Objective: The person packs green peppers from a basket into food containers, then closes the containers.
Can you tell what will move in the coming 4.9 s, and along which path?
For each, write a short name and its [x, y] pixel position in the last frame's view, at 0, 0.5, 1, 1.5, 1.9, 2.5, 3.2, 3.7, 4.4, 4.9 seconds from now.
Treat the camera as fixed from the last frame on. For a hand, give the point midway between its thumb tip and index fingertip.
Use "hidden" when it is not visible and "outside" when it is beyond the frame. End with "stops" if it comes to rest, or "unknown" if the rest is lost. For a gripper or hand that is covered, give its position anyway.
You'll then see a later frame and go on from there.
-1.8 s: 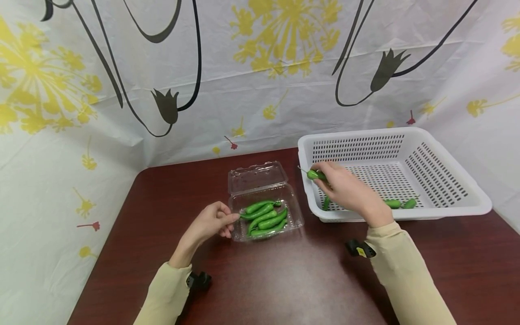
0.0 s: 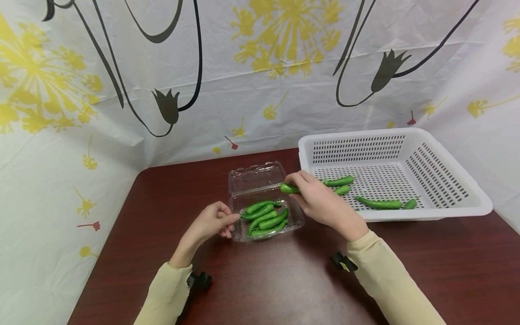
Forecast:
thick green pepper: [292, 190] [284, 195] [277, 201] [270, 208] [267, 214] [264, 222] [262, 223] [264, 222] [265, 220] [266, 217]
right hand: [292, 189] [285, 195] [277, 203] [270, 209] [268, 215] [267, 222] [264, 223] [266, 220] [270, 218] [271, 211]

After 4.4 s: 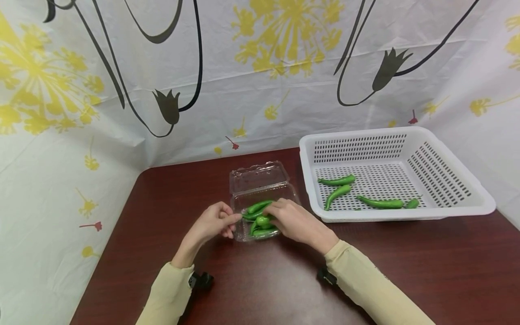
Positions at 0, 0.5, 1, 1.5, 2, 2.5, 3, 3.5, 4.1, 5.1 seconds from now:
right hand: [271, 218] [272, 211] [274, 212] [277, 212] [276, 213] [274, 208] [276, 203] [284, 193] [295, 184] [311, 178]

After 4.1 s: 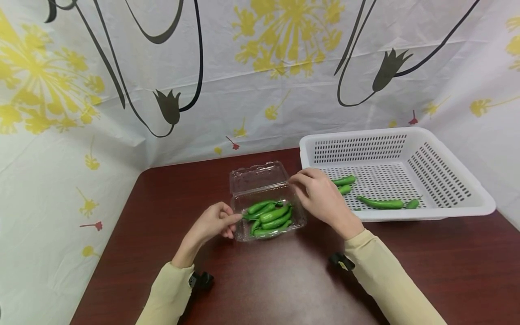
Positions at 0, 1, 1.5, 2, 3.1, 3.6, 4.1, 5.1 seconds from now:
curved green pepper: [344, 190] [344, 190] [344, 190] [344, 190] [344, 190] [344, 190] [336, 192] [337, 199]
right hand: [295, 184] [311, 178] [317, 177] [324, 175] [337, 179] [340, 183] [342, 192] [349, 203]

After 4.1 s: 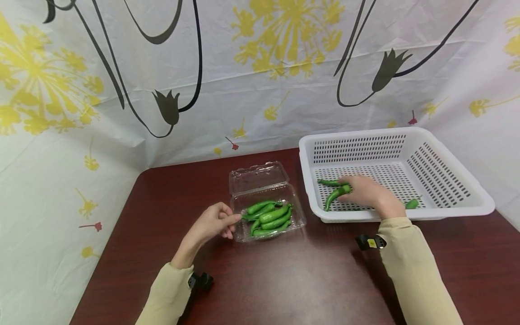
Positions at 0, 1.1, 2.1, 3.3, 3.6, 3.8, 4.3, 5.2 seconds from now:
curved green pepper: [336, 193] [336, 200] [336, 191] [336, 180] [334, 177] [332, 177] [327, 177] [319, 173]
right hand: [342, 192] [349, 203] [351, 195] [352, 186] [350, 183] [349, 182] [343, 180] [335, 176]

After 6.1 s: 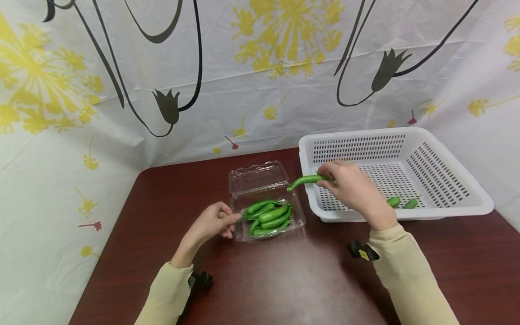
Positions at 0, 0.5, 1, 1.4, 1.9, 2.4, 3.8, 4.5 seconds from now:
curved green pepper: [306, 180] [298, 183] [293, 187] [293, 187] [288, 190] [280, 195] [265, 215] [262, 221]
right hand: [322, 180] [315, 184] [308, 187] [306, 188] [301, 189] [292, 193] [282, 211] [277, 219]

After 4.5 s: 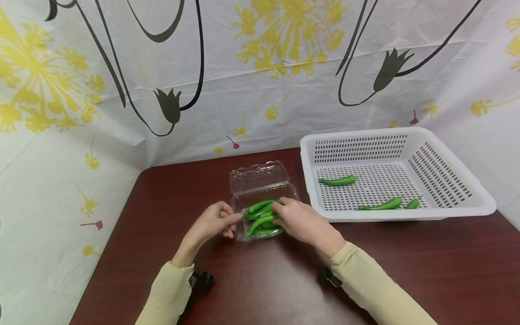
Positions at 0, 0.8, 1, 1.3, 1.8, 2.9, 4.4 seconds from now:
right hand: [279, 219] [280, 223] [281, 224] [282, 224] [282, 224] [288, 200] [308, 185]

